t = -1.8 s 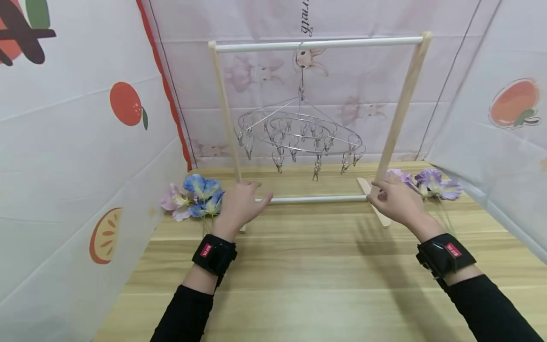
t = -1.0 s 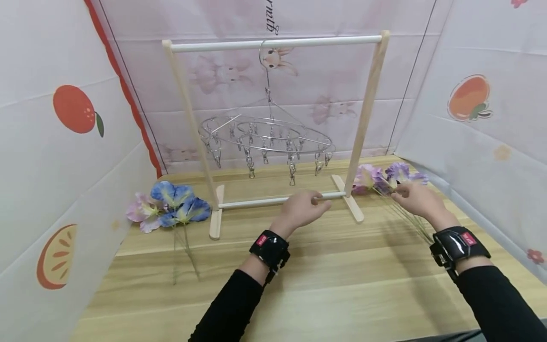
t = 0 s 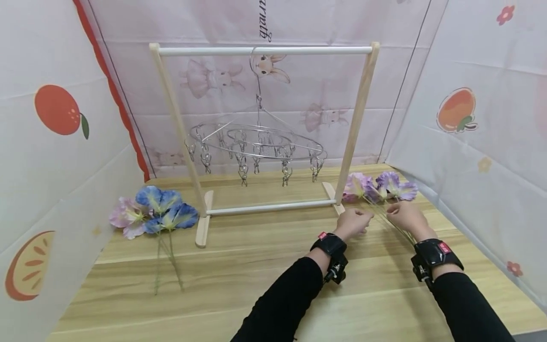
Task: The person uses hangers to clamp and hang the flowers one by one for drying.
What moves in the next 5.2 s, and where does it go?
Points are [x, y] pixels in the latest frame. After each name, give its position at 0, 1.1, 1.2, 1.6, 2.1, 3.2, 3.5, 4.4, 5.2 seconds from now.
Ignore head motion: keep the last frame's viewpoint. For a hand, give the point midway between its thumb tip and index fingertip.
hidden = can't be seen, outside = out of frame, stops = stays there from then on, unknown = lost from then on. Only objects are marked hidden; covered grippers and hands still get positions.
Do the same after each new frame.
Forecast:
pink artificial flower: [362, 183] [361, 186] [362, 184] [369, 175] [374, 172] [367, 191] [362, 193] [323, 226] [276, 240]
left hand: [368, 215] [374, 216] [374, 213] [377, 206] [378, 206] [361, 228] [353, 226] [312, 206] [260, 201]
right hand: [383, 214] [381, 225] [380, 223] [378, 217] [380, 218] [357, 206] [354, 210] [315, 215] [264, 220]

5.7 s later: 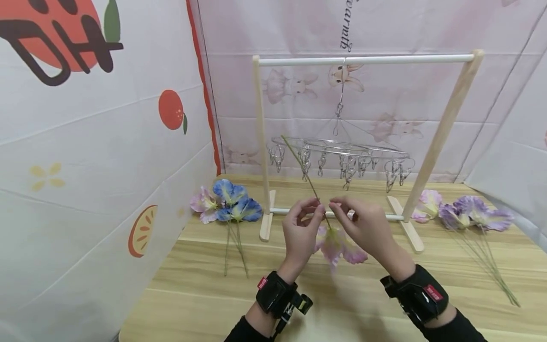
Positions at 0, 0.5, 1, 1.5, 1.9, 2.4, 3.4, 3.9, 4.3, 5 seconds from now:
pink artificial flower: [335, 240] [300, 237] [288, 230] [301, 213] [315, 213] [324, 211] [341, 222] [416, 168] stops
left hand: [318, 203] [293, 204] [285, 198] [292, 178] [299, 178] [306, 175] [310, 178] [325, 199] [352, 217] [398, 240]
right hand: [327, 205] [299, 167] [298, 169] [303, 177] [309, 177] [311, 177] [322, 182] [342, 192] [376, 198] [447, 208]

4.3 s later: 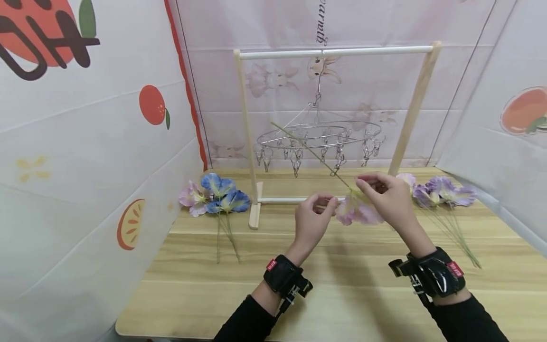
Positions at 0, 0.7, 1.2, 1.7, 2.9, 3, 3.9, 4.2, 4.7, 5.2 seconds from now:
pink artificial flower: [407, 183] [407, 183] [407, 183] [407, 183] [407, 189] [409, 186] [422, 193] [416, 196] [404, 202] [395, 213]
left hand: [332, 199] [375, 218] [402, 221] [416, 220] unknown
right hand: [353, 180] [415, 186] [433, 198] [436, 209] [424, 231] [422, 227] [414, 204] [410, 208] [400, 213] [388, 216]

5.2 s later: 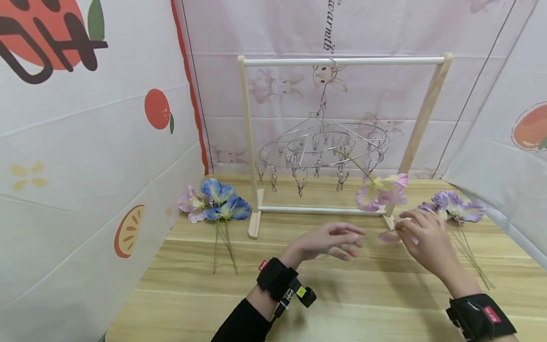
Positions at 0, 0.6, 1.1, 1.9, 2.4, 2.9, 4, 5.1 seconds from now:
pink artificial flower: [400, 228] [348, 248] [313, 250] [303, 253] [296, 255] [295, 255] [305, 261] [331, 239]
left hand: [357, 236] [322, 205] [301, 207] [286, 206] [279, 209] [278, 209] [288, 213] [305, 192]
right hand: [393, 231] [345, 234] [310, 231] [317, 184] [328, 167] [342, 166] [312, 183] [314, 195]

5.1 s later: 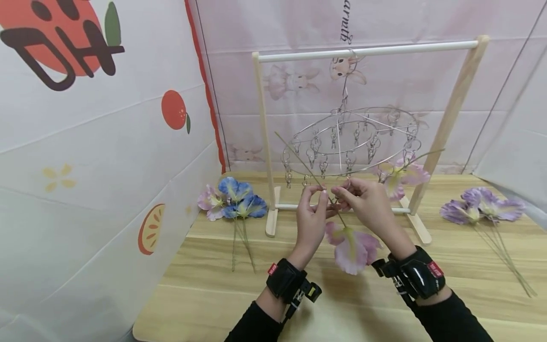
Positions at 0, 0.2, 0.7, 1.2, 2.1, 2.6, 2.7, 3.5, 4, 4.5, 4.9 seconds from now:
pink artificial flower: [351, 242] [355, 239] [350, 236] [334, 210] stops
left hand: [323, 190] [325, 188] [323, 184] [313, 197] [334, 219] [370, 227] [381, 229] [442, 235] [462, 234] [459, 238] [452, 239]
right hand: [332, 193] [331, 192] [329, 187] [335, 187] [353, 216] [388, 224] [397, 226] [466, 228] [488, 233] [487, 247] [471, 250]

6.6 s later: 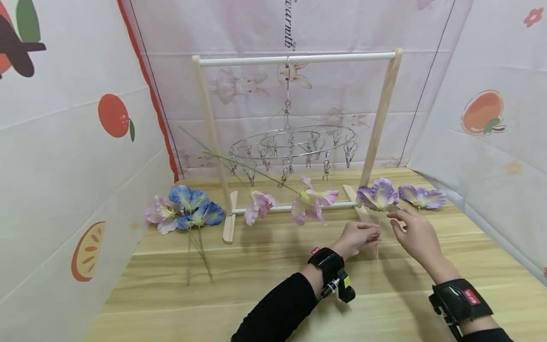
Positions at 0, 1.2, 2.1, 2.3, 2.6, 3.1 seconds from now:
purple artificial flower: [379, 198] [373, 227] [329, 258] [326, 260] [316, 258] [290, 255]
left hand: [376, 229] [355, 223] [323, 216] [319, 218] [305, 224] [270, 225]
right hand: [385, 220] [365, 225] [325, 234] [321, 235] [310, 223] [269, 179]

